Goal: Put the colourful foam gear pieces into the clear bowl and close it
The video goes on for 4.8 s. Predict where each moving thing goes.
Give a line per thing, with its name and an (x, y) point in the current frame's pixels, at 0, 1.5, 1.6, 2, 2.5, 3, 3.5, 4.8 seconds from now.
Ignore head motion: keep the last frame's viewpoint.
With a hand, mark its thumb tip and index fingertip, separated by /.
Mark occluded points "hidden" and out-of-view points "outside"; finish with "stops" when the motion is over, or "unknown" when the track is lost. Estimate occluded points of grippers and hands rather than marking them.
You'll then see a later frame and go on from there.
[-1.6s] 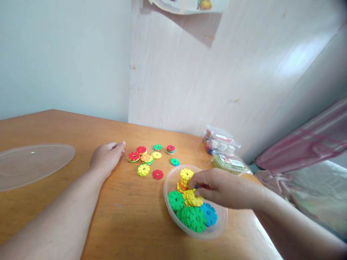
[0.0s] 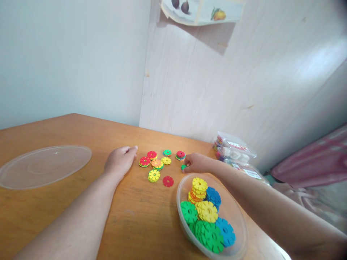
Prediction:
green foam gear: (185, 167) (213, 235) (213, 235) (213, 235) (213, 235) hidden hidden hidden
green foam gear: (167, 152) (166, 152) (165, 151) (168, 148) (193, 192) (213, 236) stops
orange foam gear: (157, 163) (157, 163) (157, 163) (157, 163) (157, 163) (157, 163) (157, 163) (171, 155)
right hand: (186, 172)/(187, 167) (167, 156)/(170, 150) (165, 156)/(169, 151) (169, 153)/(168, 147) (197, 208)/(188, 189) (188, 179)/(184, 169) (164, 159)/(163, 156) (172, 155)/(173, 154)

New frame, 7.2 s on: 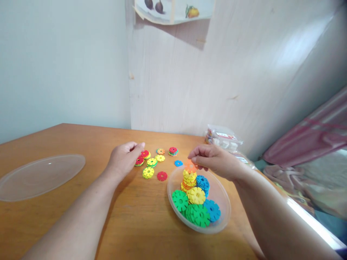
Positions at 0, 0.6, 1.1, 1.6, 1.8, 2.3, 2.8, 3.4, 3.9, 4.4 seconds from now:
orange foam gear: (190, 166) (167, 156) (153, 161) (167, 165) stops
left hand: (144, 145)/(141, 155) (138, 145)/(135, 156) (141, 147)/(135, 158) (146, 148)/(141, 160) (152, 150)/(148, 159) (167, 193)/(171, 168) (174, 184)/(175, 169) (176, 178)/(175, 167) stops
right hand: (195, 162)/(191, 162) (171, 154)/(167, 153) (157, 159)/(153, 159) (171, 163)/(168, 162) (175, 161)/(170, 161) (198, 188)/(185, 192) (194, 195)/(184, 198) (191, 201)/(193, 197) (189, 201)/(192, 195) (193, 203)/(193, 197)

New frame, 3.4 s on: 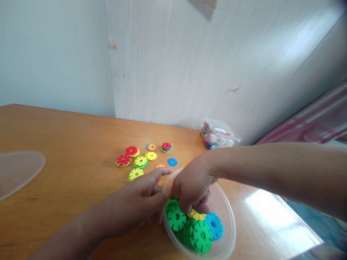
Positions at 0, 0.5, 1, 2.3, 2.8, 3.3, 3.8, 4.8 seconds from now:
left hand: (172, 191)/(170, 171) (172, 191)/(170, 170) (169, 192)/(168, 168) (169, 194)/(169, 168) (167, 195)/(168, 168) (167, 197)/(169, 170) (167, 196)/(169, 171) (158, 161)/(155, 158)
right hand: (190, 218)/(192, 212) (187, 217)/(191, 209) (191, 219)/(193, 213) (198, 210)/(192, 215) (197, 210)/(189, 213) (192, 200)/(184, 203) unknown

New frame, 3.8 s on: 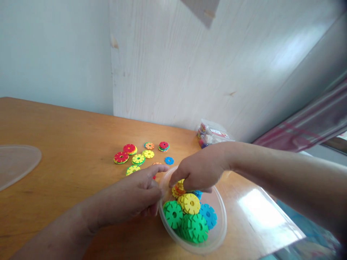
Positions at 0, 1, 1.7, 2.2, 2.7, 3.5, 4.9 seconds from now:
yellow foam gear: (148, 154) (148, 154) (148, 154) (148, 154) (148, 154) (149, 154) (175, 187)
left hand: (163, 192)/(166, 169) (156, 158)/(153, 156) (181, 174)/(183, 168) (177, 177)/(181, 173) (167, 157)/(163, 149) (151, 157)/(146, 151) (174, 193)/(178, 187)

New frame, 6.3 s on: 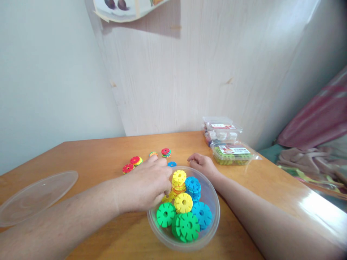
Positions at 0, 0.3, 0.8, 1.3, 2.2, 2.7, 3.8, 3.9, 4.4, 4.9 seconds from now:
yellow foam gear: (143, 168) (143, 168) (143, 168) (143, 168) (143, 168) (143, 168) (143, 168) (143, 168) (159, 175) (168, 196)
left hand: (164, 191)/(158, 199) (166, 187)/(161, 194) (165, 186)/(157, 194) (167, 185)/(163, 190) (169, 187)/(162, 192) (138, 164)/(143, 165) (142, 173)/(143, 167) (142, 172)/(142, 168) (157, 178)/(158, 172) (163, 190)/(162, 187)

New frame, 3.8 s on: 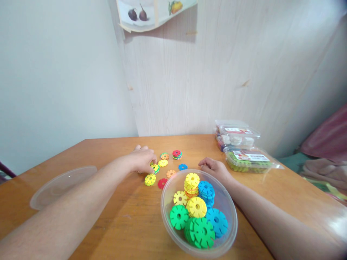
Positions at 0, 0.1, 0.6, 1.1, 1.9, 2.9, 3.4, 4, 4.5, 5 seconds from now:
yellow foam gear: (155, 168) (154, 167) (172, 176) (180, 198) (180, 198) hidden hidden hidden hidden hidden
yellow foam gear: (150, 179) (150, 179) hidden hidden (151, 178) (182, 197) (181, 197) (182, 202) stops
left hand: (154, 173)/(155, 167) (154, 172)/(154, 167) (171, 179)/(172, 173) (177, 192)/(176, 188) (148, 185)/(156, 177) (184, 202)/(180, 187) (165, 174)/(168, 179) (178, 199)/(179, 210) (182, 197)/(177, 202) (161, 161)/(160, 159)

